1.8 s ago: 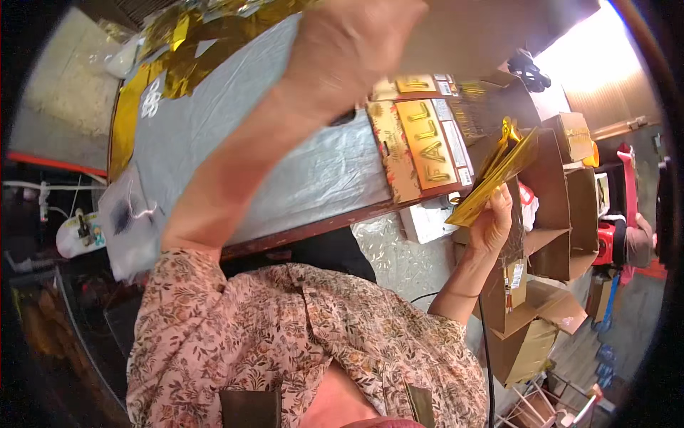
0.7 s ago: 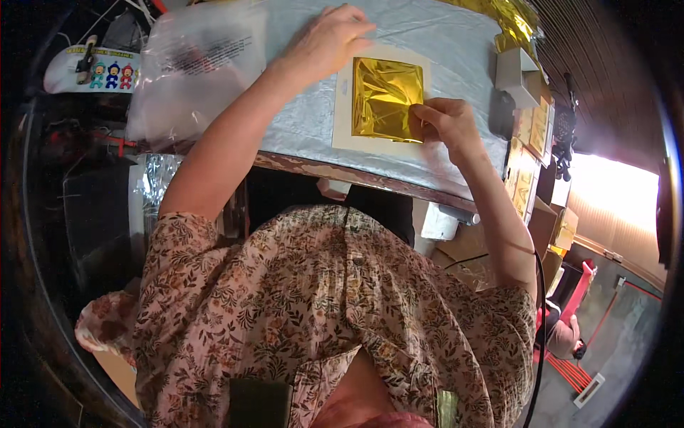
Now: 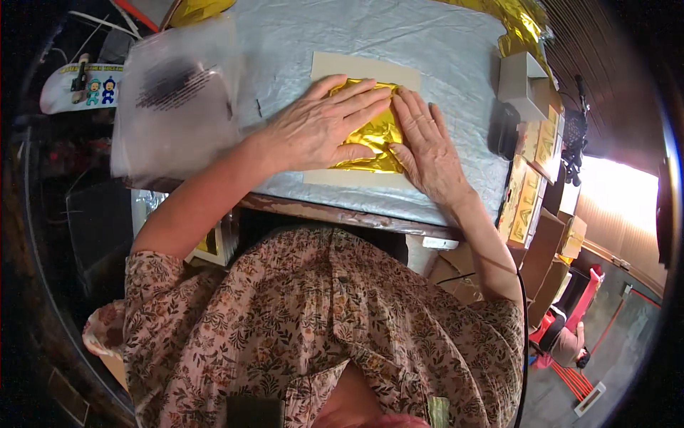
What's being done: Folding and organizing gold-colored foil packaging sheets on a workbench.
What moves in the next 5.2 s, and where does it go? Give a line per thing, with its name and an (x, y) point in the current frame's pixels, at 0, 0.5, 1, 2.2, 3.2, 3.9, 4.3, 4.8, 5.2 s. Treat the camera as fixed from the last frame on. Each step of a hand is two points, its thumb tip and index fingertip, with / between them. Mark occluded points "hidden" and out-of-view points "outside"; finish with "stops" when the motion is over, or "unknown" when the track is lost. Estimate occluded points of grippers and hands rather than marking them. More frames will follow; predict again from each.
thin clear plastic straw: hidden hidden hidden hidden (346, 185) (346, 179) (344, 181) (345, 174) (343, 169)
left hand: (369, 155)/(387, 98) (335, 147)/(352, 88) (329, 135)/(361, 87) (383, 135)/(408, 97) (385, 125)/(400, 86) stops
right hand: (392, 146)/(398, 98) (385, 151)/(391, 100) (384, 146)/(391, 96) (534, 74)/(541, 58) (362, 203)/(364, 202) (353, 200)/(358, 200) (353, 203)/(356, 201) (352, 198)/(359, 207) (352, 188)/(359, 196)

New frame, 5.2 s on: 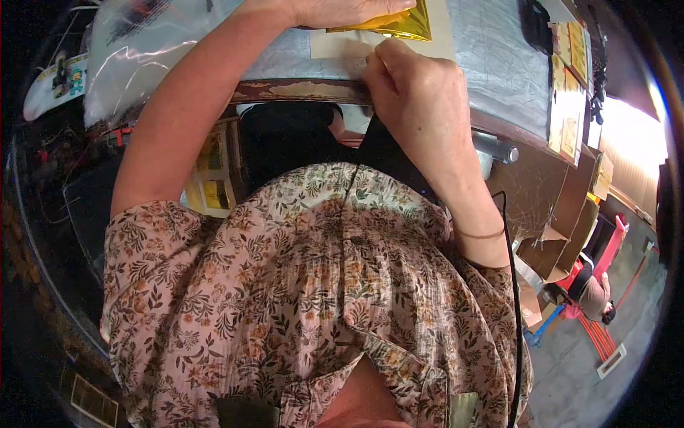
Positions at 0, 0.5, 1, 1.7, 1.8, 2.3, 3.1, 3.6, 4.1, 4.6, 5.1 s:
thin clear plastic straw: (362, 45) (391, 54) (417, 64) (416, 56) (443, 55) (436, 26) outside outside outside stops
left hand: (410, 3)/outside (412, 11)/outside (415, 11)/outside (413, 34)/outside (415, 36)/outside (405, 41)/outside (411, 59)/(428, 9) (410, 53)/(428, 8) (406, 59)/(428, 9) unknown
right hand: (378, 68)/(388, 77) (374, 53)/(385, 58) (437, 87)/(440, 84) (437, 77)/(438, 73) (471, 74)/(469, 73) (465, 44)/(456, 41) outside outside outside stops

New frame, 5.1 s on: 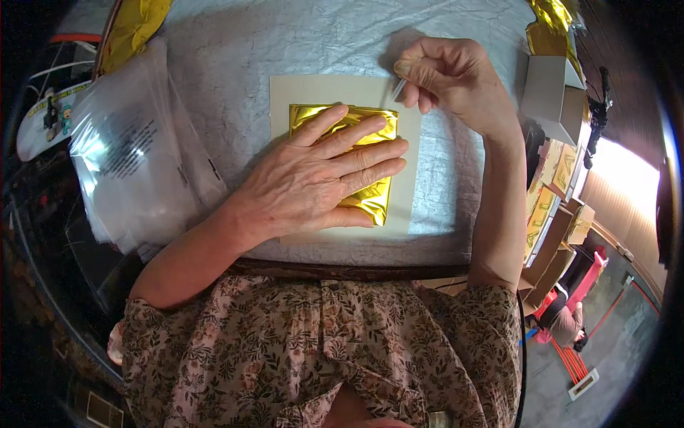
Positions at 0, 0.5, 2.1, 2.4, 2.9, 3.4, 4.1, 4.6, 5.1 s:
thin clear plastic straw: (399, 89) (383, 89) (407, 90) (404, 88) (389, 91) (487, 69) hidden hidden hidden
left hand: (362, 225)/(401, 166) (366, 220)/(397, 165) (367, 205)/(399, 155) stops
right hand: (402, 65)/(400, 80) (384, 67)/(387, 81) (438, 89)/(430, 84) (431, 84)/(424, 82) (394, 81)/(391, 83) (496, 68)/(488, 58) (412, 139)/(395, 111) (425, 134)/(403, 103) (417, 158)/(430, 149)

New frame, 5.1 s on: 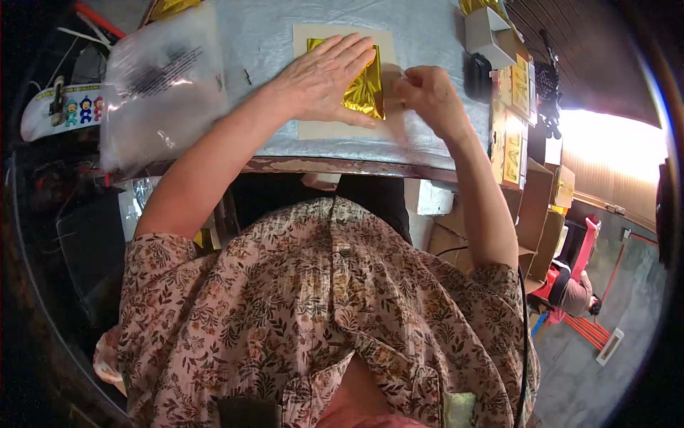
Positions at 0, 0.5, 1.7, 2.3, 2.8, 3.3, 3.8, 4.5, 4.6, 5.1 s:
folded gold foil sheets: (351, 82) (354, 79) (463, 75) (465, 68) (424, 65) (442, 61) (438, 66) (430, 83) (437, 87) (425, 108)
cardboard backing card with hang slot: (347, 82) (352, 78) (426, 86) (420, 76) (400, 70) (417, 65) (416, 71) (406, 86) (412, 87) (404, 109)
small white ribbon coil: hidden hidden hidden hidden hidden outside (291, 3) hidden hidden hidden
right hand: (397, 86)/(406, 85) (384, 81)/(382, 83) (475, 98)/(439, 74) (460, 94)/(435, 75) (440, 95)/(425, 82) (453, 92)/(438, 78) (454, 96)/(440, 80) (445, 107)/(433, 92) (447, 109)/(435, 94) (445, 130)/(434, 114)

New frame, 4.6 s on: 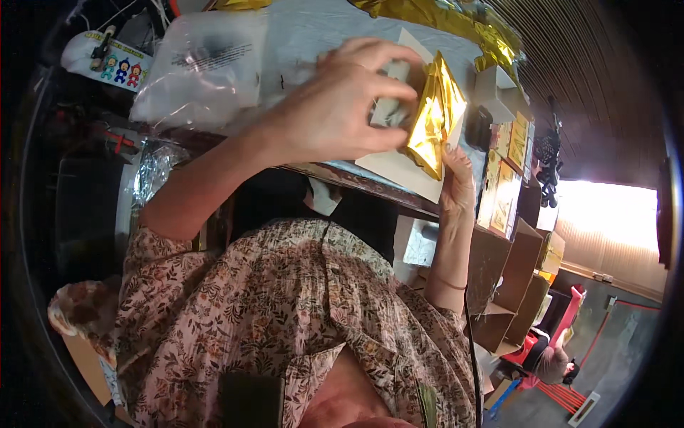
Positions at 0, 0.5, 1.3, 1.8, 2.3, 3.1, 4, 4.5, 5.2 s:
folded gold foil sheets: (436, 116) (421, 130) (416, 136) (416, 146) (409, 163) (417, 173) (405, 162) (443, 134) (451, 137)
cardboard backing card with hang slot: (417, 121) (405, 132) (408, 140) (407, 147) (406, 163) (415, 173) (401, 164) (437, 133) (444, 137)
left hand: (398, 123)/(409, 101) (379, 143)/(380, 65) (382, 153)/(381, 127) (378, 141)/(375, 140) (375, 185)/(376, 164) (432, 86)/(437, 79) (415, 102)/(416, 92) (210, 107)/(216, 85) (220, 86)/(215, 84)
right hand: (445, 146)/(437, 133) (440, 163)/(432, 149) (440, 161)/(433, 151) (438, 169)/(432, 157) (434, 187)/(428, 177) (443, 197)/(438, 188) (433, 187)/(427, 178) (462, 162)/(457, 152) (466, 166)/(461, 154)

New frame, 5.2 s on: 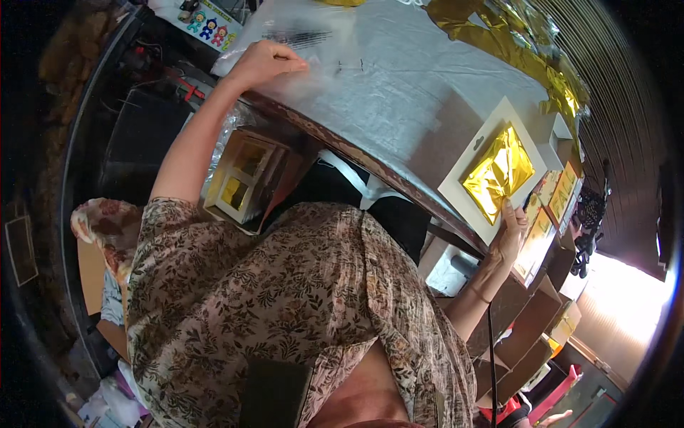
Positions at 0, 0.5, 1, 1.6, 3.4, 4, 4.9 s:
folded gold foil sheets: (499, 171) (492, 175) (479, 177) (471, 158) (448, 126) (435, 120) (476, 131)
cardboard backing card with hang slot: (493, 169) (488, 174) (476, 178) (470, 160) (446, 124) (432, 119) (473, 130)
clear plastic bag with printed warning: (299, 48) (387, 83) (407, 94) (412, 102) (394, 97) (422, 113) (471, 127)
left hand: (302, 66)/(298, 64) (420, 90)/(412, 83) (429, 116)/(424, 111) (432, 130)/(422, 129) (440, 105)/(457, 106) (438, 110)/(452, 118) (417, 70)/(432, 57)
right hand: (506, 202)/(504, 190) (503, 206)/(502, 199) (497, 202)/(492, 196) (491, 181)/(489, 179) (468, 162)/(462, 153) (456, 159)/(453, 147) (495, 173)/(490, 161)

